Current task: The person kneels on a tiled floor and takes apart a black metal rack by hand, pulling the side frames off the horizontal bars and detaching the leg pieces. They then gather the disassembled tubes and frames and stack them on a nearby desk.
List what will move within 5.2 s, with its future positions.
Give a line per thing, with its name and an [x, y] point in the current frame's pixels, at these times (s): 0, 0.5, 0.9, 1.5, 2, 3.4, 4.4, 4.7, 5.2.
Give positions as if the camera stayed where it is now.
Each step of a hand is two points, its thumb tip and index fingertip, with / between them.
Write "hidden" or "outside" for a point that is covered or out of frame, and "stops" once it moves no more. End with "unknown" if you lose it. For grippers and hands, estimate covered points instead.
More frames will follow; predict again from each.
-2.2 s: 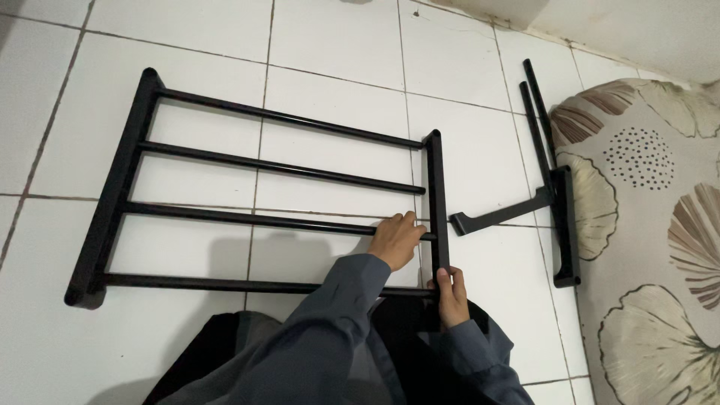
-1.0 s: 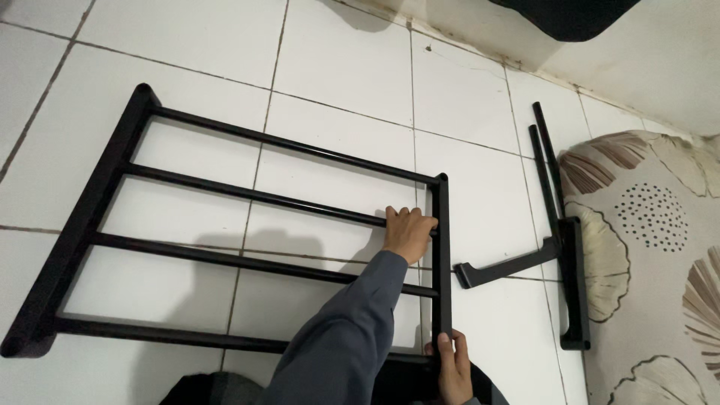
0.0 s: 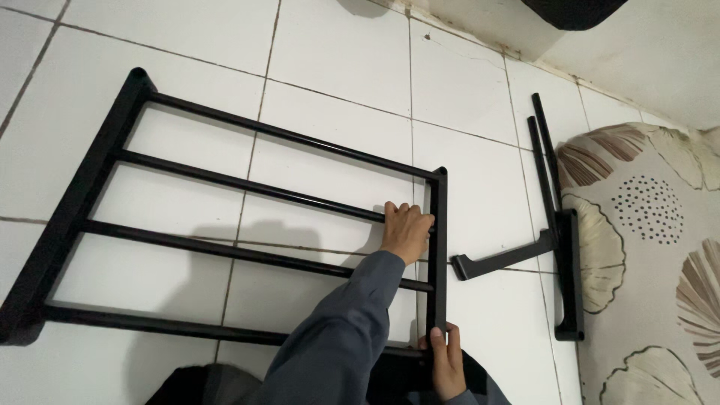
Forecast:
black four-bar rack shelf: [240, 220] [242, 216] [245, 223] [235, 226] [236, 221] [242, 227] [235, 223] [240, 227] [221, 234]
black rack side frame: [438, 268] [438, 271] [435, 273] [435, 270] [429, 272] [435, 276] [437, 270] [488, 254] [426, 255]
left hand: [424, 238]/[427, 233] [429, 241]/[425, 238] [414, 179]/[432, 159] [403, 183]/[423, 176] [405, 184]/[416, 177] [409, 372]/[399, 356] [426, 368]/[417, 346] [426, 380]/[407, 371] [414, 359]/[404, 345]
right hand: [436, 328]/[431, 327] [438, 321]/[442, 305] [437, 237]/[437, 227] [437, 239]/[432, 229] [427, 240]/[430, 229] [443, 329]/[428, 326] [449, 316]/[433, 316] [466, 344]/[449, 326] [437, 310]/[424, 310]

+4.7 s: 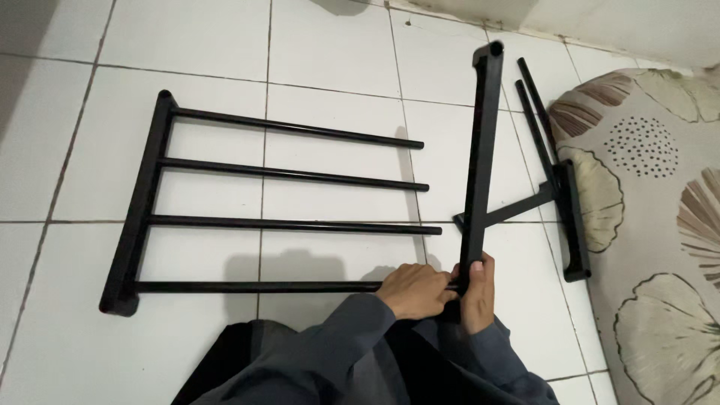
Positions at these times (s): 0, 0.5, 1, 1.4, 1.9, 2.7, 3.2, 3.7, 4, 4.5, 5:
black four-bar rack shelf: [270, 201] [257, 211] [264, 213] [258, 223] [267, 210] [239, 185] [224, 190] [217, 188] [216, 190] [220, 194] [213, 205]
black rack side frame: [480, 180] [432, 200] [431, 206] [429, 211] [428, 209] [395, 165] [389, 178] [383, 178] [384, 182] [392, 180] [385, 179]
left hand: [448, 299]/[432, 297] [437, 287]/[426, 279] [412, 293]/[390, 290] [413, 301]/[395, 301] [416, 263]/[412, 235] [384, 201]/[386, 185] [378, 209]/[380, 197] [377, 205]/[374, 192] [376, 207]/[375, 193] [376, 203]/[378, 194] [381, 202]/[375, 199]
right hand: [478, 265]/[463, 256] [453, 249]/[442, 253] [446, 256]/[434, 263] [450, 238]/[428, 258] [436, 239]/[427, 252] [393, 207]/[395, 191] [388, 201]/[388, 205] [383, 198]/[378, 200] [381, 201]/[387, 199] [386, 204]/[387, 198] [383, 206]/[383, 203]

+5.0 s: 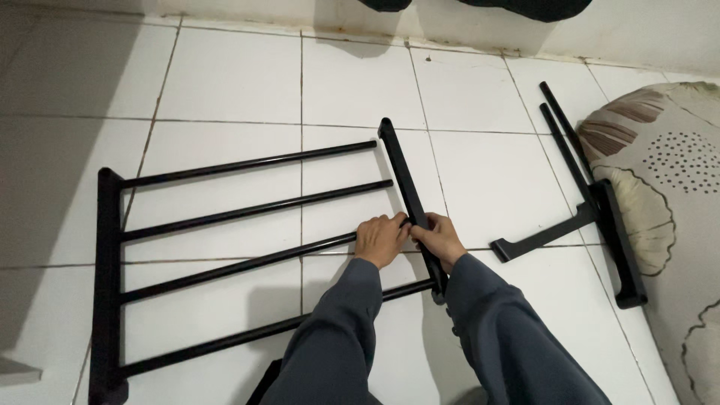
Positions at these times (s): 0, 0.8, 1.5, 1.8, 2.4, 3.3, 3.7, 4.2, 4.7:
black rack side frame: [411, 202] [416, 206] [414, 203] [415, 201] [419, 201] [419, 203] [422, 206] [430, 216] [430, 219]
left hand: [408, 226]/[401, 222] [407, 229]/[405, 224] [414, 238]/[408, 225] [415, 237]/[410, 219] [408, 234]/[412, 218] [414, 231]/[406, 215] [415, 234]/[404, 218] [414, 225]/[413, 215] [425, 235]/[412, 227]
right hand: [410, 229]/[410, 226] [414, 225]/[414, 224] [413, 221]/[424, 218] [415, 221]/[423, 217] [417, 218]/[426, 214] [418, 220]/[423, 213] [419, 223]/[424, 214] [427, 235]/[432, 210] [426, 238]/[422, 226]

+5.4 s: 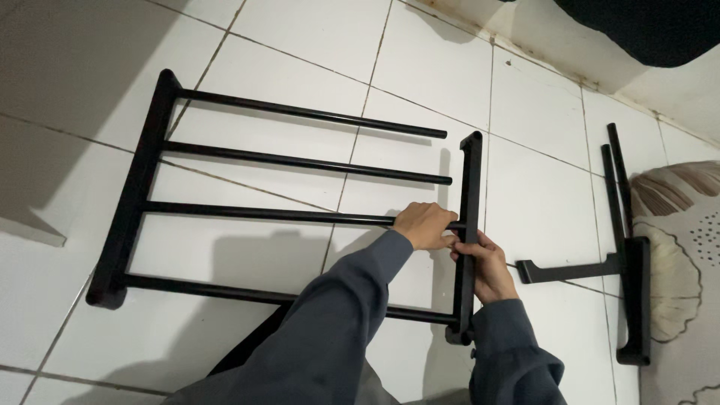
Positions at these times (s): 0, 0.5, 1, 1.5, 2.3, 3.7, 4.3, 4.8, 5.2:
left hand: [453, 243]/[451, 226] [458, 264]/[450, 229] [462, 261]/[451, 231] [463, 256]/[451, 233] [462, 255]/[455, 240] [460, 253]/[458, 250] [459, 255]/[459, 252] [455, 255]/[459, 254] [444, 261]/[443, 248]
right hand: [458, 247]/[459, 234] [477, 227]/[458, 230] [480, 226]/[467, 230] [482, 223]/[468, 227] [480, 225]/[466, 235] [469, 233]/[462, 248] [462, 242]/[469, 241] [459, 241]/[466, 241] [454, 252]/[468, 247]

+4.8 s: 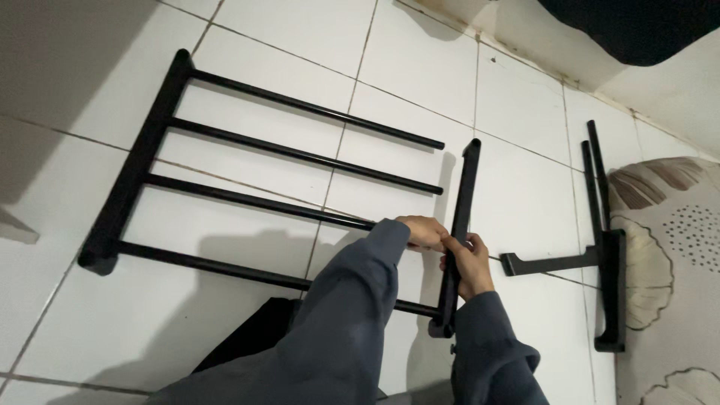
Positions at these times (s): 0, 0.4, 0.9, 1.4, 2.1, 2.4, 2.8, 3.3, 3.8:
black four-bar rack shelf: [281, 179] [273, 172] [286, 177] [284, 174] [282, 173] [276, 170] [285, 181] [327, 161] [319, 147]
black rack side frame: [459, 234] [450, 237] [456, 244] [459, 232] [458, 238] [449, 229] [446, 236] [529, 221] [475, 237]
left hand: [442, 251]/[445, 250] [431, 257]/[430, 243] [430, 250]/[417, 239] [424, 251]/[410, 240] [424, 251]/[408, 241] [426, 259]/[427, 237] [422, 316]/[418, 295] [457, 301]/[448, 295] [443, 299]/[433, 286]
right hand: [446, 237]/[453, 237] [440, 248]/[454, 242] [442, 249]/[450, 246] [443, 243]/[449, 241] [450, 244]/[456, 246] [453, 243]/[450, 243] [430, 277]/[429, 293] [481, 267]/[473, 273] [471, 265]/[450, 280]

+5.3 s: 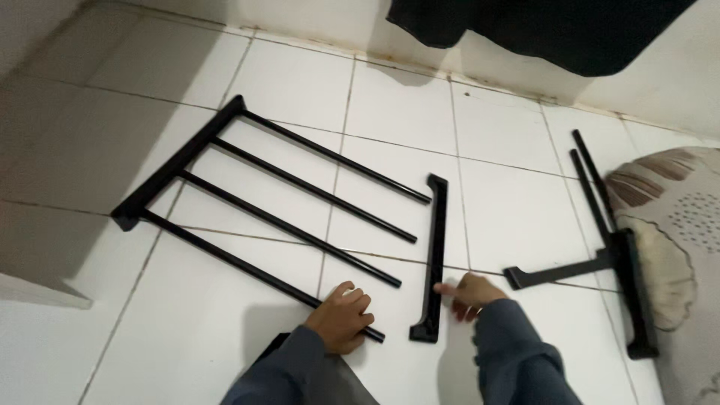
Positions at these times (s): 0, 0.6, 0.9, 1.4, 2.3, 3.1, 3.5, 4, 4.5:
black four-bar rack shelf: [270, 197] [292, 207] [361, 210] [383, 211] [456, 130] [463, 143] [474, 148] [479, 153] [490, 158]
black rack side frame: [434, 259] [434, 259] [459, 307] [434, 371] [416, 319] stops
left hand: [361, 338]/[363, 323] [347, 302]/[295, 282] [349, 295]/[315, 259] outside/[447, 358] [339, 246]/[308, 206] [343, 217]/[342, 216] [344, 224]/[343, 221] [346, 225]/[345, 224] [349, 226]/[346, 227]
right hand: [439, 284]/[455, 302] [421, 210]/[424, 200] [470, 243]/[480, 236] [463, 290]/[483, 293] [535, 245]/[520, 267] [538, 266]/[532, 254] [522, 280]/[523, 269] [520, 286]/[524, 276] [521, 289]/[555, 273]

